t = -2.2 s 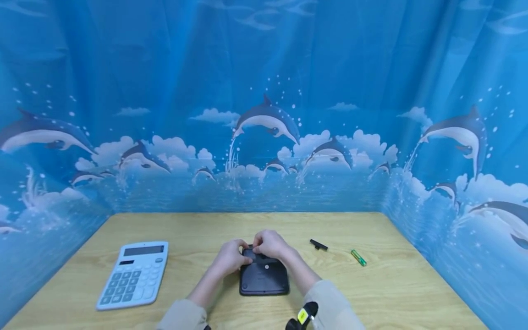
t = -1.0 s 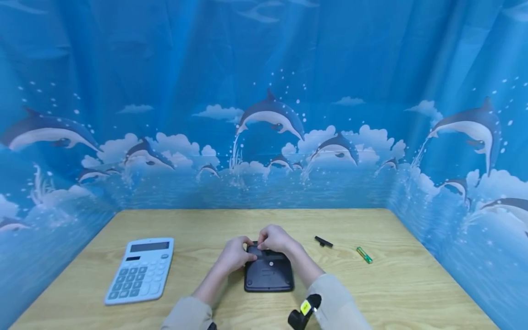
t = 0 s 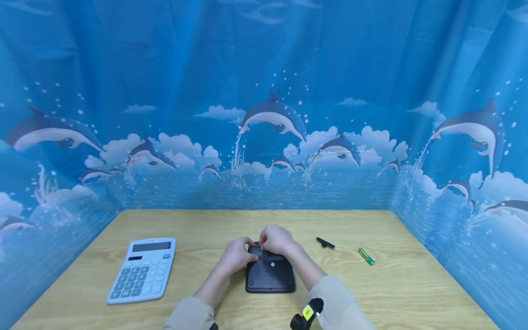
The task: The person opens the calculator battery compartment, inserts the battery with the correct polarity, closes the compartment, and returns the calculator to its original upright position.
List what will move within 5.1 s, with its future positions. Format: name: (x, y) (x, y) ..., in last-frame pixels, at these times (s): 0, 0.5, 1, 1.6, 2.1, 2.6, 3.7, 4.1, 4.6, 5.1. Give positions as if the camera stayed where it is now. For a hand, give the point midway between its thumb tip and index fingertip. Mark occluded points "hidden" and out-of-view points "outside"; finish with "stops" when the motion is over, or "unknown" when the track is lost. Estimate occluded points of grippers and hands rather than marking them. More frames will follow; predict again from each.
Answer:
right hand: (260, 249) (261, 248) (261, 248) (261, 248) (261, 248) (261, 248) (284, 241) (299, 240) (311, 242) (321, 244)

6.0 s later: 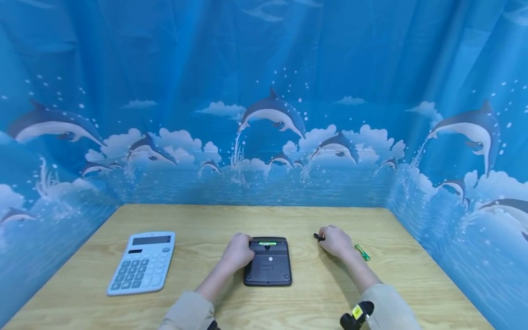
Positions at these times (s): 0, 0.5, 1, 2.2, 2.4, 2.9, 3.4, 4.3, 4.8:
black battery cover: (319, 237) (318, 238) (317, 236) (312, 233) (310, 233) (301, 230) (291, 232) (276, 235) (267, 239)
right hand: (319, 241) (319, 242) (320, 242) (313, 236) (312, 235) (303, 233) (294, 235) (279, 239) (270, 242)

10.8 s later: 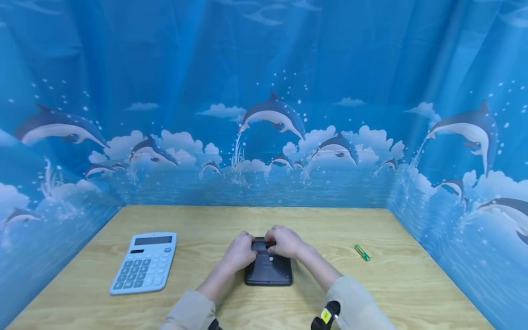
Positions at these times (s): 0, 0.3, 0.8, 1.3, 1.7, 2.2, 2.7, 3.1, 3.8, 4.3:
black calculator: (268, 262) (268, 262) (268, 262) (268, 262) (268, 262) (268, 261) (268, 258) (273, 255) (275, 252) (275, 250)
black battery cover: (264, 242) (266, 243) (268, 243) (268, 243) (268, 243) (269, 244) (270, 241) (276, 238) stops
right hand: (266, 248) (268, 249) (271, 252) (268, 270) (271, 276) (269, 274) (270, 270) (277, 267) (275, 266) (270, 262)

